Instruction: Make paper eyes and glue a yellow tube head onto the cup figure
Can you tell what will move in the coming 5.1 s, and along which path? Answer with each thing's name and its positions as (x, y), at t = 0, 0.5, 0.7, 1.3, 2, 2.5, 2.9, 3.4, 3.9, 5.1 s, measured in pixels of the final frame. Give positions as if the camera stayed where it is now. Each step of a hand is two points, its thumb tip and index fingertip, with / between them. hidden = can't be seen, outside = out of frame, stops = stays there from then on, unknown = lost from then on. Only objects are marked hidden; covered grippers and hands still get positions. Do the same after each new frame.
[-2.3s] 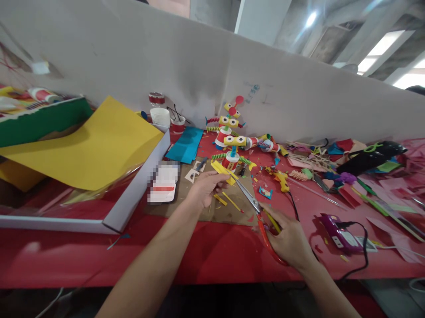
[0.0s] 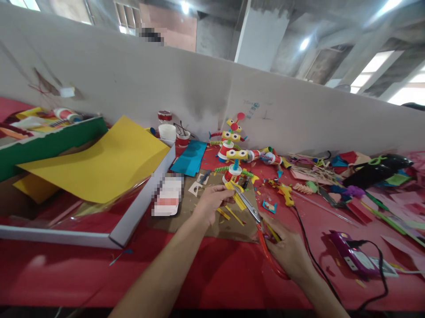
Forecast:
scissors with red and yellow handles: (261, 223) (268, 221) (271, 218) (283, 225) stops
wide yellow paper piece: (235, 195) (233, 195) (232, 193) (228, 188) (233, 193) (234, 191) (233, 192) (233, 196) (211, 173) (207, 180)
thin yellow paper strip: (224, 214) (224, 214) (224, 214) (224, 214) (224, 214) (224, 214) (224, 214) (224, 214) (219, 208) (229, 191)
left hand: (236, 192)/(234, 194) (234, 192)/(230, 193) (234, 191)/(229, 191) (232, 191)/(229, 188) (230, 190)/(233, 188) (233, 191)/(233, 189) (235, 194)/(233, 189) (232, 197)/(234, 198) (208, 176)/(207, 176) (224, 179)/(217, 183)
right hand: (264, 232)/(256, 212) (274, 231)/(265, 212) (278, 228)/(272, 214) (237, 191)/(234, 188) (240, 194)/(236, 191) (240, 194)/(237, 191) (240, 194)/(237, 191) (237, 196)/(235, 193) (229, 213)/(228, 216) (233, 201)/(232, 203)

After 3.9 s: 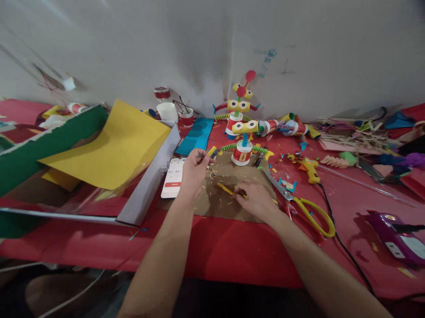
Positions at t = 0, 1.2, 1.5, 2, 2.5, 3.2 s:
wide yellow paper piece: (211, 152) (207, 161) (191, 157) (223, 168) (213, 165) (214, 166)
thin yellow paper strip: (225, 189) (233, 172) (220, 163) (241, 188) (235, 175) (238, 174)
thin yellow paper strip: (244, 195) (244, 195) (237, 189) hidden hidden hidden
left hand: (209, 156)/(207, 157) (225, 159)/(219, 163) (212, 152)/(206, 157) (241, 174)/(236, 173) (233, 167)/(228, 168) (235, 166)/(229, 170)
right hand: (236, 194)/(235, 196) (240, 181)/(239, 184) (243, 192)/(241, 193) (248, 176)/(244, 176) (241, 181)/(239, 185) (243, 178)/(241, 182)

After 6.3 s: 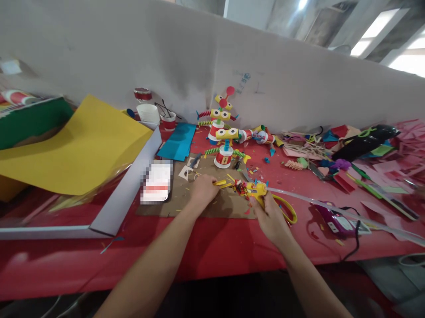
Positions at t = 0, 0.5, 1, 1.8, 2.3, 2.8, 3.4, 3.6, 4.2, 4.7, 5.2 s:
yellow hot glue gun: (256, 191) (252, 188) (246, 188) (234, 191) (243, 189) (250, 183) (246, 186) (242, 186) (272, 175) (279, 179) (279, 179)
wide yellow paper piece: (220, 183) (220, 183) (216, 180) (212, 179) (213, 182) (213, 183) (214, 181) (214, 182) (215, 178) (212, 172) (210, 175)
thin yellow paper strip: (226, 186) (224, 186) (221, 188) (219, 189) (217, 189) (220, 188) (220, 188) (217, 189) (226, 182) (230, 172) (225, 177)
left hand: (218, 187)/(218, 185) (218, 186)/(218, 185) (215, 188)/(215, 186) (209, 189)/(211, 187) (208, 190)/(211, 189) (208, 190)/(211, 188) (210, 187)/(212, 187) (213, 186)/(213, 187) (218, 186)/(217, 185) (227, 181)/(222, 181) (220, 183)/(219, 182)
right hand: (252, 198)/(254, 197) (250, 194)/(252, 193) (245, 195)/(247, 193) (234, 199)/(236, 196) (244, 196)/(245, 195) (249, 190)/(252, 189) (245, 194)/(248, 192) (242, 195)/(245, 192) (276, 175)/(278, 181) (222, 175)/(222, 180) (233, 172)/(230, 173)

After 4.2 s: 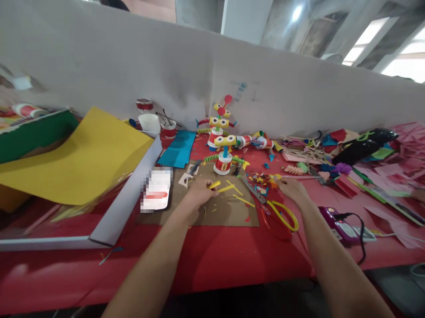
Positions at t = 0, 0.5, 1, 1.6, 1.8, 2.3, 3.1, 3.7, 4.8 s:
wide yellow paper piece: (214, 185) (212, 180) (209, 182) (210, 181) (201, 178) (216, 180) (228, 184) stops
thin yellow paper strip: (226, 189) (229, 179) (224, 184) (226, 183) (225, 182) (226, 184) (234, 200) (234, 199) (215, 196)
left hand: (218, 193)/(217, 192) (226, 188)/(222, 188) (220, 190)/(219, 189) (222, 188)/(220, 192) (210, 182)/(208, 183) (221, 185)/(223, 187) (227, 185)/(225, 191) (224, 187)/(224, 191) (225, 189)/(222, 192)
right hand: (276, 180)/(278, 187) (222, 182)/(221, 187) (232, 178)/(229, 180) (233, 180)/(232, 180) (233, 178)/(233, 177) (231, 180)/(227, 178) (229, 184)/(228, 181) (231, 181)/(229, 186) (230, 181)/(228, 186)

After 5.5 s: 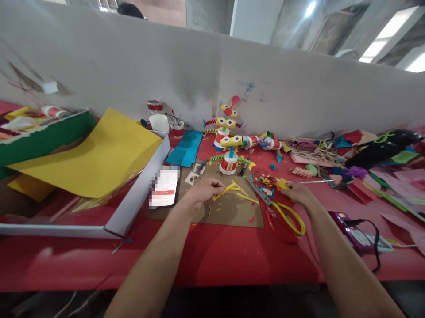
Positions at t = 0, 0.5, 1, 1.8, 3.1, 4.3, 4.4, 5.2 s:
yellow hot glue gun: (282, 185) (293, 186) (266, 203) (254, 202) (242, 208) (276, 189) (277, 188) (284, 183)
wide yellow paper piece: (230, 186) (226, 183) (223, 194) (221, 195) (219, 193) (227, 200) (230, 196) (237, 181)
thin yellow paper strip: (218, 196) (218, 197) (232, 196) (229, 201) (218, 207) (219, 207) (221, 203) (226, 190)
left hand: (227, 188)/(225, 192) (229, 191)/(227, 196) (225, 202)/(228, 201) (220, 205)/(225, 204) (216, 205)/(221, 204) (217, 204)/(222, 203) (218, 201)/(222, 200) (227, 189)/(230, 187)
right hand: (282, 191)/(283, 192) (290, 201)/(293, 192) (263, 214)/(267, 209) (256, 213)/(259, 206) (245, 218)/(247, 208) (268, 198)/(272, 193) unknown

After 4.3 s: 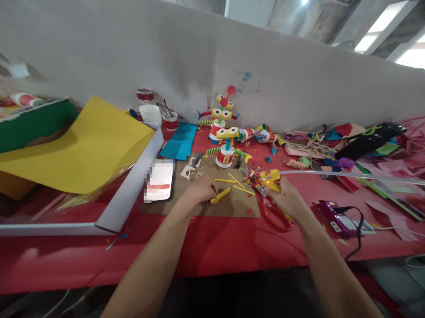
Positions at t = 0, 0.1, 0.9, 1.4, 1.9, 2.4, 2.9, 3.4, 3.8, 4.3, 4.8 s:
yellow hot glue gun: (272, 180) (273, 180) (279, 175) stops
wide yellow paper piece: (224, 193) (227, 188) (234, 174) (229, 180) (229, 175) (229, 176) (225, 177) (226, 176) (227, 176) (232, 168) (236, 162)
thin yellow paper strip: (216, 200) (218, 196) (223, 183) (221, 185) hidden hidden hidden hidden hidden hidden (224, 163)
left hand: (213, 197)/(218, 196) (215, 194)/(219, 193) (224, 181)/(226, 179) (225, 182)/(230, 180) (226, 176)/(227, 179) (224, 177)/(228, 178) (221, 175)/(222, 177) (221, 177)/(224, 179) (220, 175)/(224, 177) (221, 170)/(227, 170) (217, 171)/(223, 164)

